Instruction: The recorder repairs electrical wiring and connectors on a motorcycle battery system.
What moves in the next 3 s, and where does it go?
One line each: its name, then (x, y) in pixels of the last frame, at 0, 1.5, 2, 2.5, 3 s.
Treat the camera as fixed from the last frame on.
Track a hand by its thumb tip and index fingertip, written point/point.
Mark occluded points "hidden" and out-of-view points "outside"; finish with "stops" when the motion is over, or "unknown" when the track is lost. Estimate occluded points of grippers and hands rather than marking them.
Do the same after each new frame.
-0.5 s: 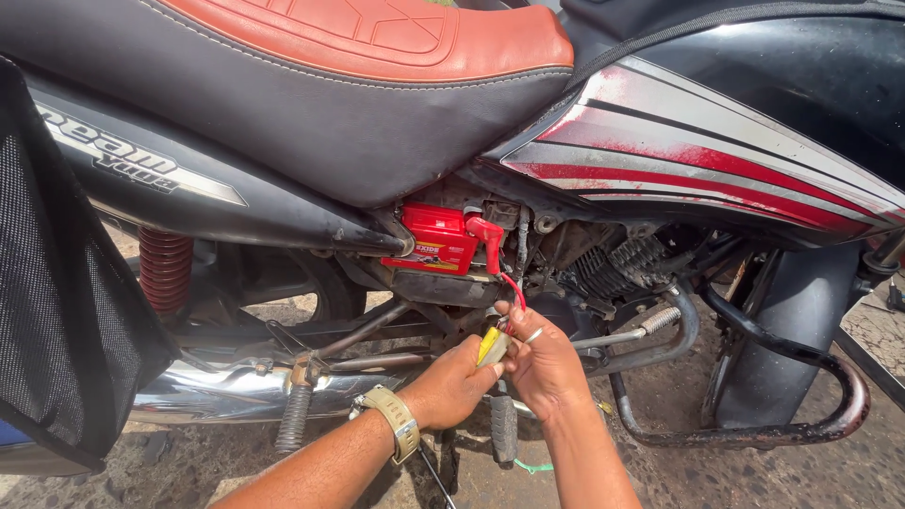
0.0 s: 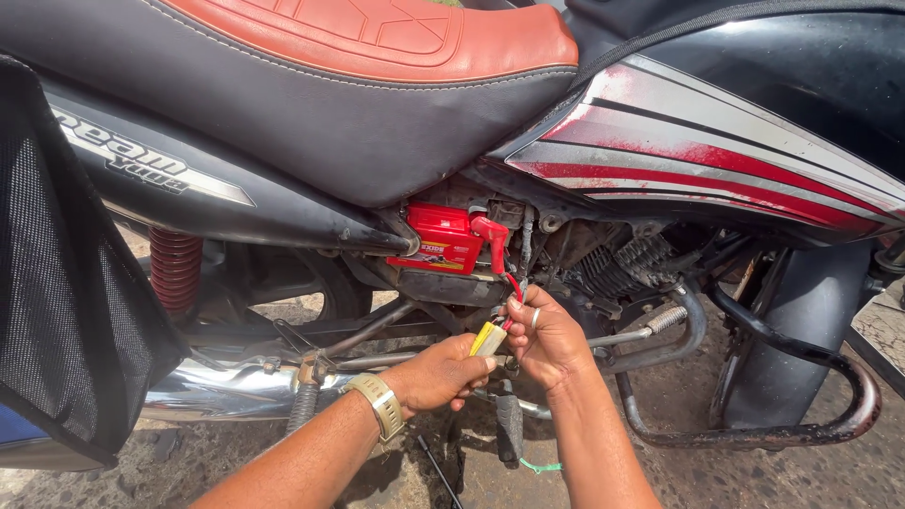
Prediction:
left hand: (494, 362)/(492, 366) (506, 350)/(498, 342) (500, 349)/(487, 343) (498, 350)/(480, 340) (486, 362)/(469, 349)
right hand: (513, 299)/(515, 296) (511, 296)/(523, 298) (508, 295)/(521, 299) (511, 298)/(514, 296) (464, 502)/(454, 490)

